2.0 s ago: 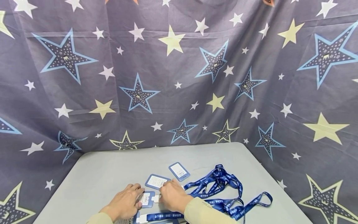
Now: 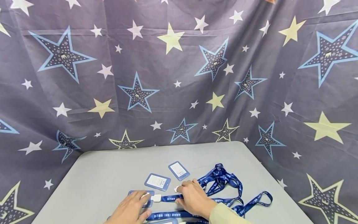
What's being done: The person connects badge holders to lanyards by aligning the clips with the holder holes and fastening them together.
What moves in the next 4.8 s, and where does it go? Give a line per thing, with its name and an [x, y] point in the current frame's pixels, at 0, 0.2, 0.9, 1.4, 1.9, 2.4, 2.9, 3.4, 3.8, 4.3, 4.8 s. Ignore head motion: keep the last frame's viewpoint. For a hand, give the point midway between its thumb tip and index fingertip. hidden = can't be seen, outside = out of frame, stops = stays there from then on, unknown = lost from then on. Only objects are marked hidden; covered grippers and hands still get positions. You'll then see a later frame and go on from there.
right hand: [172, 195] [173, 195] [177, 191] [178, 187] [176, 185] [176, 185] [175, 186] [175, 188] [177, 188] [179, 182] [180, 183]

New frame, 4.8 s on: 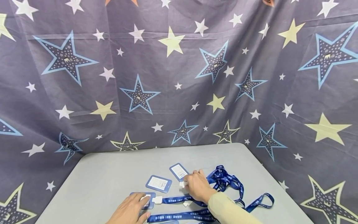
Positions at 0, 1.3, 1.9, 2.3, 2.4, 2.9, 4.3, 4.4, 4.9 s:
left hand: [147, 205] [152, 193] [153, 188] [155, 185] [155, 185] stops

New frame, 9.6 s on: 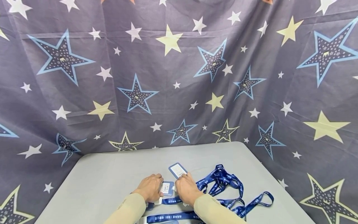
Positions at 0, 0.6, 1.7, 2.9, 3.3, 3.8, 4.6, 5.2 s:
blue lanyard with white clip: [175, 189] [175, 188] [175, 188] [176, 188] [178, 188] [182, 188] stops
right hand: [174, 189] [175, 189] [174, 187] [173, 189] [174, 184] [180, 184] [186, 191] [183, 197]

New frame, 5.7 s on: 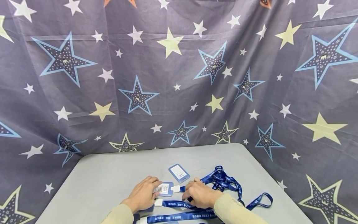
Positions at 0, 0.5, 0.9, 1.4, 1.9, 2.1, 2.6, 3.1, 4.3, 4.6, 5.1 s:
blue lanyard with white clip: [189, 201] [188, 200] [189, 198] [188, 196] [188, 193] [188, 192] [191, 190] [192, 188] [192, 186] stops
left hand: [156, 186] [156, 186] [156, 187] [157, 186] [161, 184] [163, 183] [167, 180] [170, 176] [177, 174] stops
right hand: [181, 201] [183, 200] [184, 198] [185, 197] [186, 195] [186, 194] [187, 191] [188, 189] [189, 187] stops

